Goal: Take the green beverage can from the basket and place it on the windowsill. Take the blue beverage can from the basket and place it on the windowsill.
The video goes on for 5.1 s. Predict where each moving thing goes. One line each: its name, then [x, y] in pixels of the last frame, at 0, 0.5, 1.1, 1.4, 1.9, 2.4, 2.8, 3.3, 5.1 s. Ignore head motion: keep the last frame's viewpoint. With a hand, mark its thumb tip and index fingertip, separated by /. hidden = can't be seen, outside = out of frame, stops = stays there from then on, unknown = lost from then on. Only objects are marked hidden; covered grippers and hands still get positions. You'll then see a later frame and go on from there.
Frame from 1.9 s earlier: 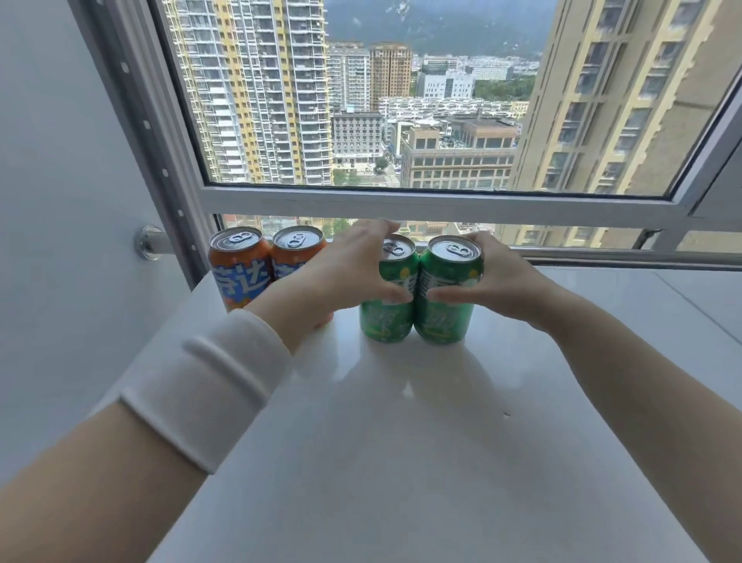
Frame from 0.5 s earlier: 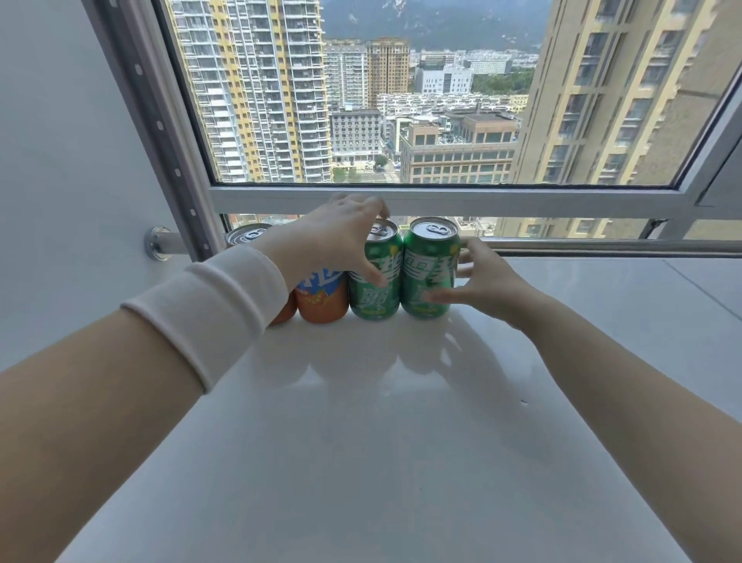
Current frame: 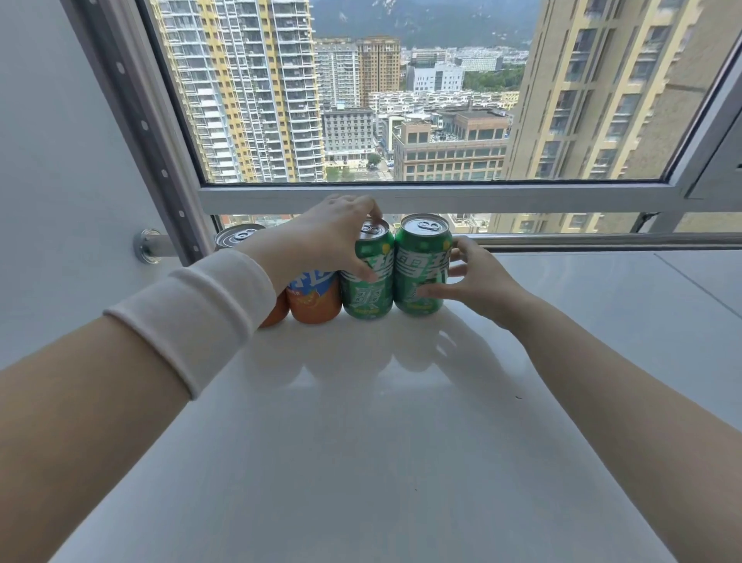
left hand: [378, 273]/[380, 216] [399, 272]/[383, 182] outside/[465, 484] outside unknown
right hand: [416, 288]/[431, 244] [431, 301]/[480, 239] outside/[608, 525] outside unknown

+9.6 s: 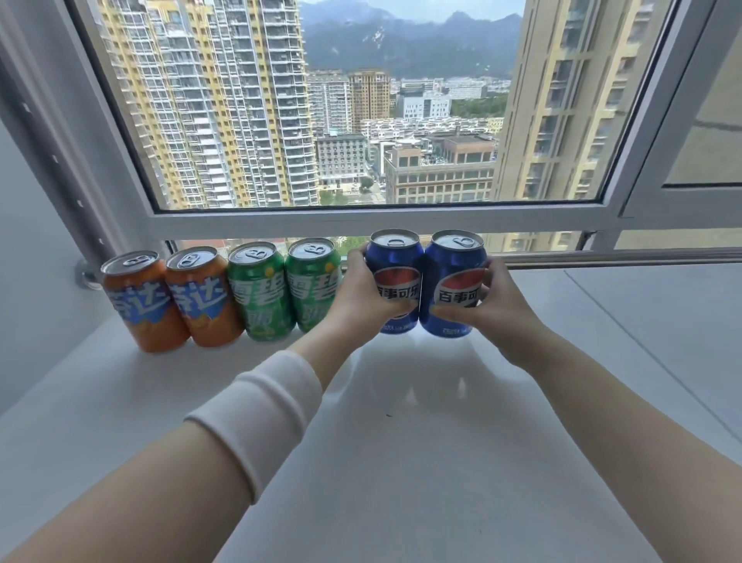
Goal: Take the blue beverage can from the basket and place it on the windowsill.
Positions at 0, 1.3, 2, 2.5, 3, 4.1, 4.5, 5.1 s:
blue Pepsi can: [394, 281] [371, 287] [370, 284] [372, 283] [372, 283] hidden hidden hidden
blue Pepsi can: [452, 283] [425, 280] [422, 278] [423, 279] [423, 279] hidden hidden hidden
left hand: [417, 302]/[382, 249] [389, 288]/[390, 233] [388, 282]/[390, 230] [384, 290]/[371, 220] [353, 445]/[325, 351] outside outside outside
right hand: [433, 312]/[458, 269] [411, 272]/[429, 232] [409, 270]/[429, 230] [416, 280]/[464, 232] [416, 430]/[488, 342] outside outside outside

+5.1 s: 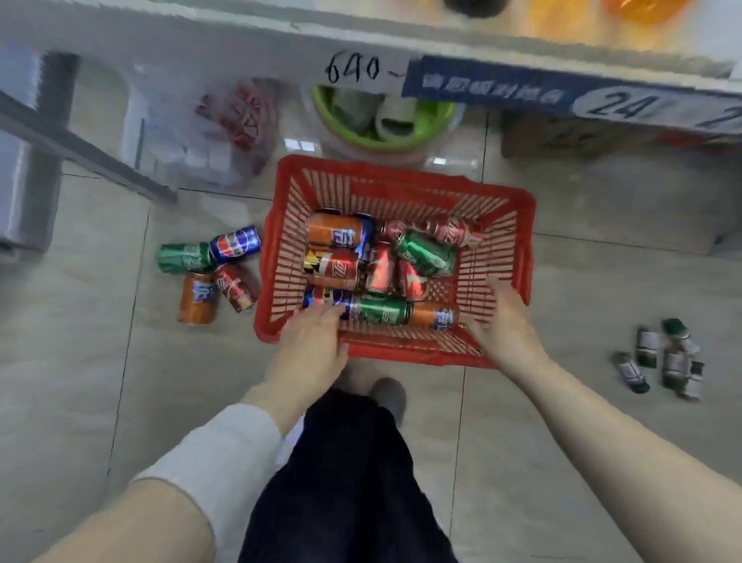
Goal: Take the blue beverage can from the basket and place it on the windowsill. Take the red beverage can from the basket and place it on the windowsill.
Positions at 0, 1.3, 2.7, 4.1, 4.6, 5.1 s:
left hand: [345, 340]/[343, 301] [352, 295]/[328, 277] unknown
right hand: [463, 316]/[488, 276] [452, 251]/[479, 249] unknown

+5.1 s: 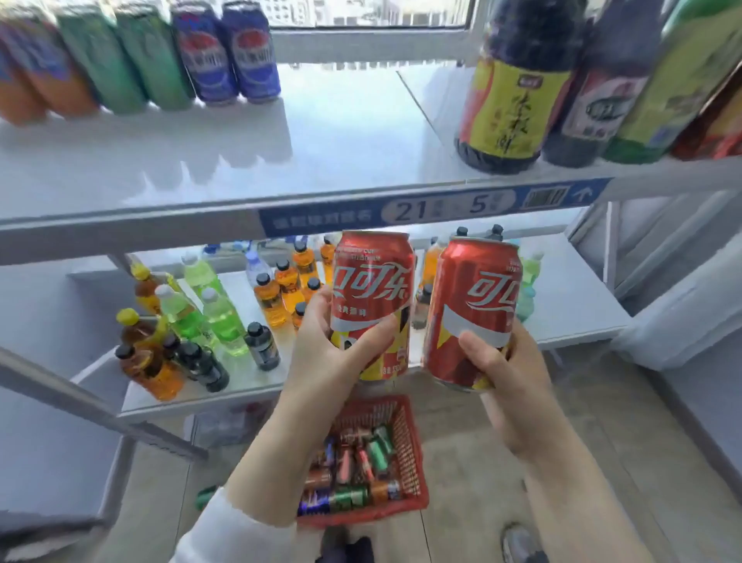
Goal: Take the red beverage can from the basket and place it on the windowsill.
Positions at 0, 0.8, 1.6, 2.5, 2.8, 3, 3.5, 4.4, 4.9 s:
red Coca-Cola can: [371, 305] [288, 75] [312, 48] [302, 32] [295, 34] [289, 34] stops
red Coca-Cola can: [471, 313] [331, 44] [360, 51] [345, 37] [335, 30] [330, 33] stops
left hand: [404, 327]/[368, 288] [327, 116]/[284, 64] [346, 89]/[307, 44] [326, 35]/outside [320, 32]/outside [313, 35]/outside [318, 36]/[309, 5] [309, 33]/[310, 4] [311, 34]/[310, 5]
right hand: [454, 337]/[447, 299] [332, 95]/[361, 72] [356, 99]/[377, 63] [341, 37]/[366, 12] [329, 29]/[352, 4] [326, 31]/[345, 9] stops

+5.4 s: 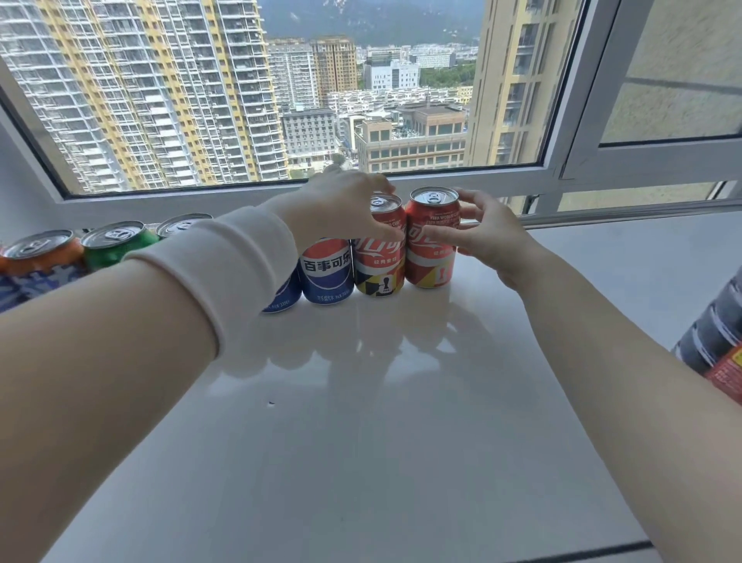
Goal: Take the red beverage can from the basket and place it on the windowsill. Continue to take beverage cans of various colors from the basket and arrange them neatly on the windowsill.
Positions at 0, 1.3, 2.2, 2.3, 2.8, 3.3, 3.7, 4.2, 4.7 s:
left hand: [406, 234]/[393, 184] outside unknown

